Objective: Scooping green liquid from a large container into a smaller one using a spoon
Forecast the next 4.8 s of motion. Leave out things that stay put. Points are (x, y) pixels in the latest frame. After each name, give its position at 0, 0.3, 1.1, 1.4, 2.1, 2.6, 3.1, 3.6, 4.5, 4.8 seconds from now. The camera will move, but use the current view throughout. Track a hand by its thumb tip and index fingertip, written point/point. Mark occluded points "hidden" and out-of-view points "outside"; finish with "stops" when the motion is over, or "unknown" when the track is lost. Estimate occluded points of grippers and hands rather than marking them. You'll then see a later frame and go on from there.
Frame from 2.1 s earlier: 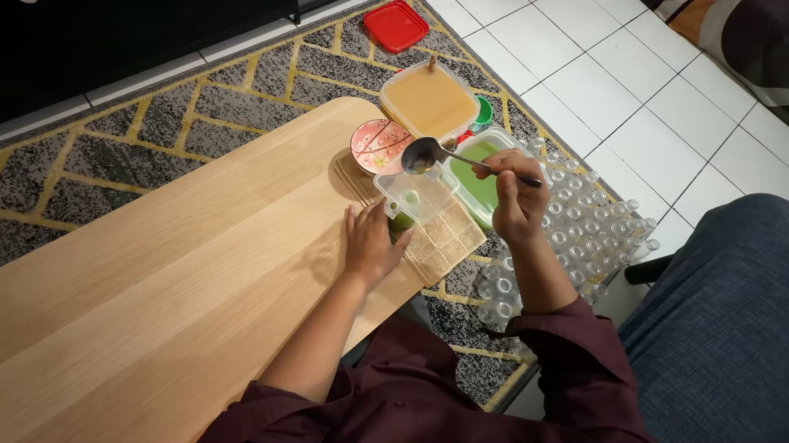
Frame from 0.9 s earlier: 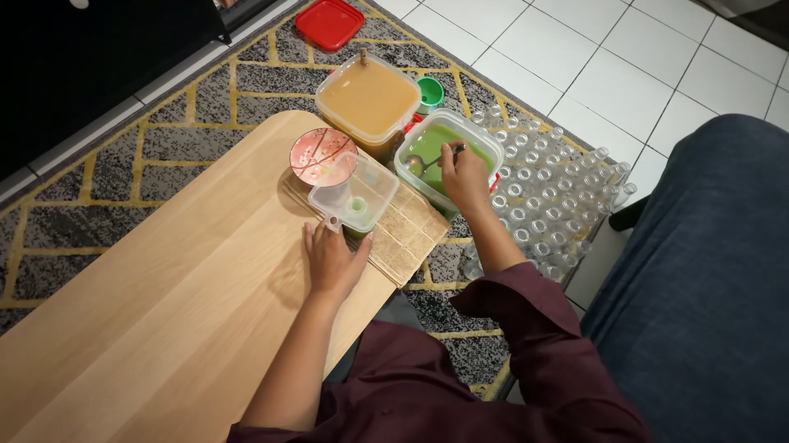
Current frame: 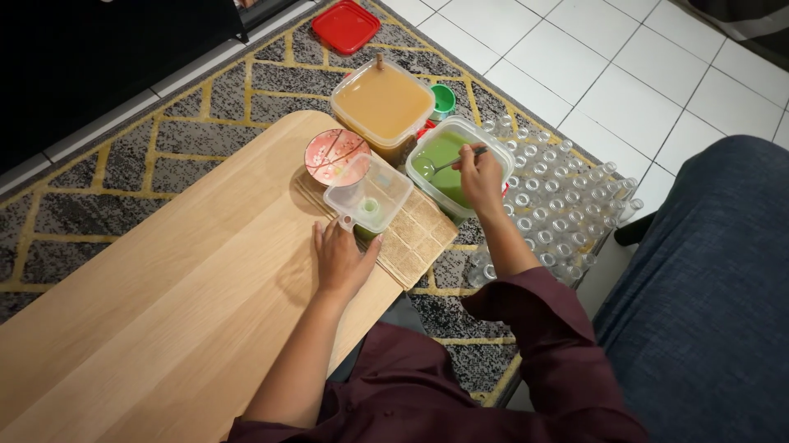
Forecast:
metal ladle: (448, 164) (444, 156) (352, 178) (327, 202) (326, 197) (316, 190) (335, 195) (342, 197) (449, 155) (436, 148)
right hand: (464, 148)/(457, 154) (475, 134)/(464, 139) (443, 118)/(435, 128) (420, 143)/(413, 151) (428, 138)/(420, 146) (438, 124)/(429, 133) (434, 143)/(425, 150) (434, 152)/(427, 159) (476, 150)/(474, 150) (475, 145)/(471, 145)

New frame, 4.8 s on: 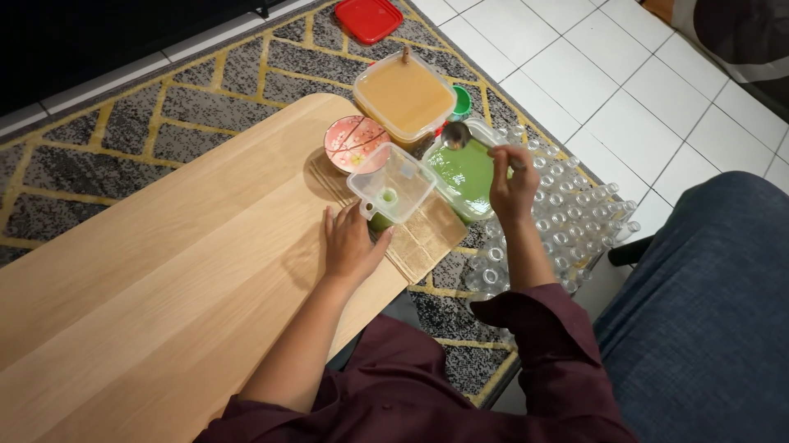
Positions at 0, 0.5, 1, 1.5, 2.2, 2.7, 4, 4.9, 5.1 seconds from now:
metal ladle: (478, 143) (372, 145) (338, 162) (338, 162) (338, 162) (338, 162) (338, 162) hidden hidden
clear square plastic funnel: (391, 185) (391, 185) (391, 185) (380, 189) (357, 125) (341, 132) hidden hidden hidden
small bottle of green liquid: (381, 219) (382, 219) (381, 218) (378, 220) (383, 211) (383, 210) (378, 215) (48, 386) outside
left hand: (390, 232)/(367, 203) (392, 233)/(367, 201) (388, 236)/(365, 199) (388, 233)/(365, 198) (391, 234)/(368, 194) (390, 233)/(368, 194) (349, 275)/(316, 224) outside outside
right hand: (498, 148)/(494, 148) (395, 127)/(395, 134) (421, 123)/(429, 103) (371, 226)/(376, 137) (340, 149)/(363, 79) (332, 126)/(360, 91) (368, 242)/(378, 196) (61, 423)/(23, 376) outside

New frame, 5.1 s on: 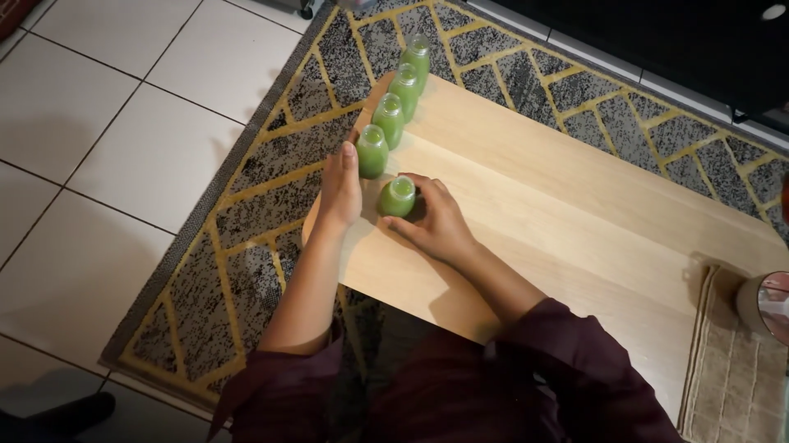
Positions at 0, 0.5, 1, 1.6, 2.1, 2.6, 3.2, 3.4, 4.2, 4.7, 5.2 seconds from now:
small bottle of green liquid: (397, 197) (347, 196) (338, 205) (336, 214) stops
left hand: (349, 146)/(360, 129) (309, 157)/(322, 141) (296, 163)/(316, 148) (294, 152)/(326, 138) (296, 155)/(322, 140) (294, 158)/(317, 142) (291, 143)/(328, 132) (293, 138)/(329, 127) (295, 93)/(339, 98) (304, 78)/(344, 83) (305, 88)/(338, 87)
right hand: (386, 222)/(401, 180) (344, 219)/(360, 183) (338, 232)/(351, 192) (338, 239)/(354, 177) (338, 239)/(354, 178) (339, 239)/(355, 177) (338, 244)/(355, 175) (362, 185)/(373, 153) (371, 139)/(364, 122) (372, 114)/(369, 94) (374, 125)/(378, 99)

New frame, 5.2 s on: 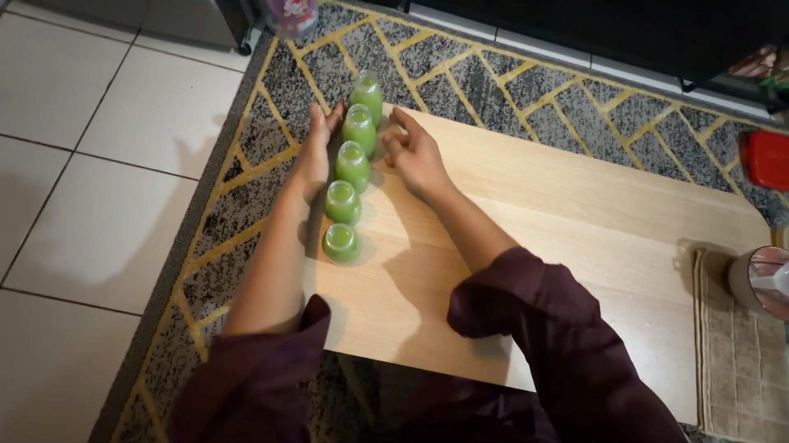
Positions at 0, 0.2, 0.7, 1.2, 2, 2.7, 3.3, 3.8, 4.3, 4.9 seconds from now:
clear square plastic funnel: (771, 276) (771, 276) (771, 276) (771, 276) (771, 276) (771, 276) (771, 276) (771, 276) (771, 276) (787, 255)
small clear bottle: hidden hidden hidden hidden hidden hidden hidden outside outside (734, 320)
left hand: (314, 104)/(351, 99) (295, 140)/(329, 130) (291, 216)/(316, 184) (291, 221)/(317, 185) (285, 225)/(324, 183) (530, 377)/(521, 334) (758, 363)/(775, 335) (746, 360)/(771, 333) (768, 346)/outside (713, 344)/(733, 295)
right hand: (388, 140)/(394, 110) (397, 181)/(398, 161) (347, 277)/(351, 238) (345, 270)/(350, 235) (356, 280)/(353, 240) (758, 361)/(768, 321) (758, 367)/(756, 336) (756, 372)/(756, 349) outside outside

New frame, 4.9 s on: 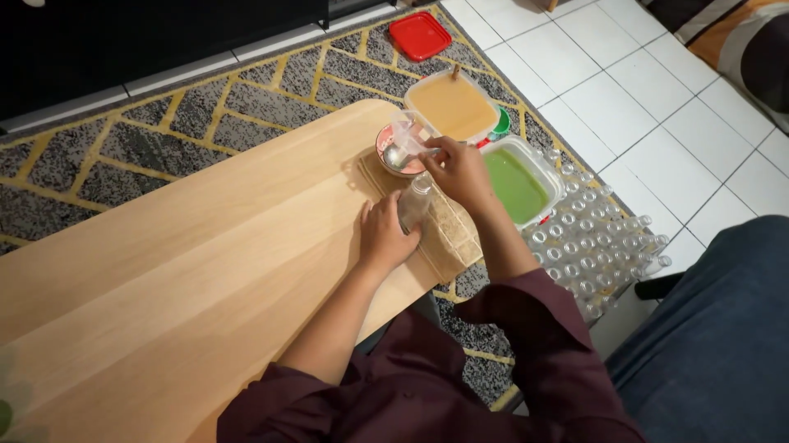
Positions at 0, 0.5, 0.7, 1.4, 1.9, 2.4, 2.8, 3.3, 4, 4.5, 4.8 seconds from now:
metal ladle: (413, 155) (413, 155) (413, 155) (413, 155) (415, 144) (448, 124) (532, 160) (528, 171) (521, 173) (536, 169) (543, 161)
clear square plastic funnel: (409, 137) (440, 129) (442, 148) (446, 181) stops
small clear bottle: (414, 204) (412, 207) (413, 208) (410, 214) (412, 216) (414, 216) (413, 217) (411, 220) (412, 220) (426, 215) (425, 214)
left hand: (419, 229)/(400, 190) (423, 229)/(403, 193) (421, 229)/(402, 193) (420, 232)/(402, 197) (422, 232)/(404, 199) (425, 232)/(404, 198) (423, 233)/(406, 198) (425, 229)/(401, 196) (423, 230)/(403, 201) (439, 228)/(418, 201) (437, 225)/(418, 194)
right hand: (425, 160)/(426, 148) (447, 160)/(453, 147) (457, 181)/(460, 169) (476, 157)/(477, 150) (435, 135)/(435, 133) (475, 116)/(472, 118) (545, 160)/(541, 161) (515, 171)/(515, 173) (522, 172)/(519, 172) (525, 171)/(522, 171) (531, 165)/(527, 165)

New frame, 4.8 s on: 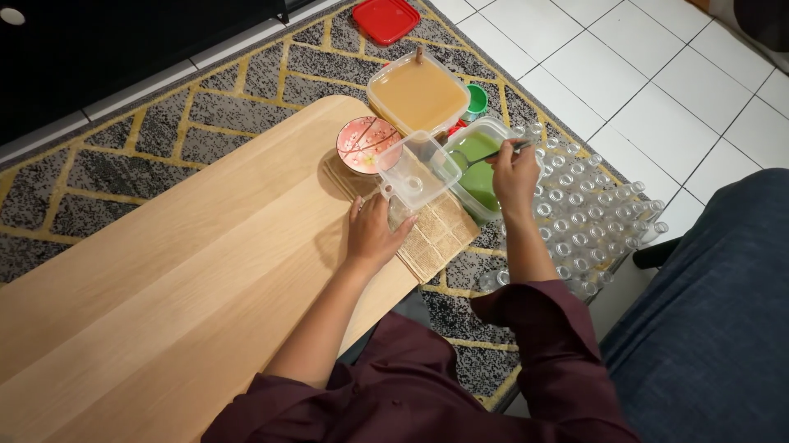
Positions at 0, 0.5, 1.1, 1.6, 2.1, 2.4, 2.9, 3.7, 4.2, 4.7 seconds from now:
metal ladle: (482, 158) (509, 118) (433, 158) (430, 167) (428, 181) (444, 166) (488, 155) (470, 164) (468, 167) (474, 163)
right hand: (504, 145)/(501, 145) (553, 86)/(545, 85) (465, 126)/(460, 125) (458, 149)/(455, 145) (452, 180)/(451, 179) (490, 175)/(473, 169) (516, 150)/(513, 145) (481, 155)/(480, 152) (480, 157)/(477, 157) (495, 154)/(491, 154)

